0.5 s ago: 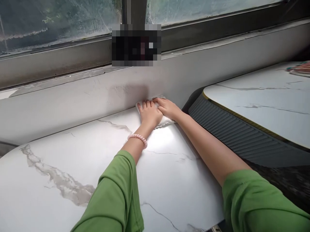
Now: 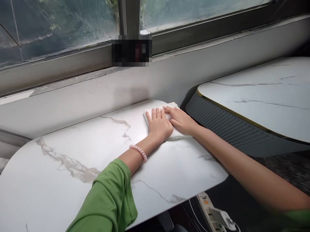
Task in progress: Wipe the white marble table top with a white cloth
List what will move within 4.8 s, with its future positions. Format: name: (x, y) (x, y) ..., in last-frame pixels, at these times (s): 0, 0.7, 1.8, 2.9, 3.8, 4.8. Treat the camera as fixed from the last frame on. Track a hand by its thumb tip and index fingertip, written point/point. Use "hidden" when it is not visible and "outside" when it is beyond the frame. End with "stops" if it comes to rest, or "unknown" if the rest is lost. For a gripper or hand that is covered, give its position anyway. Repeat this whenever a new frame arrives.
white cloth: (167, 122) (187, 169) (138, 115) (155, 179) (123, 119) (131, 197)
left hand: (167, 118)/(162, 110) (191, 165)/(180, 145) (137, 111)/(135, 105) (159, 179)/(152, 156) (120, 115)/(121, 108) (130, 197)/(125, 171)
right hand: (169, 119)/(162, 113) (191, 162)/(178, 148) (140, 111)/(135, 107) (161, 177)/(150, 158) (123, 115)/(121, 110) (132, 194)/(124, 170)

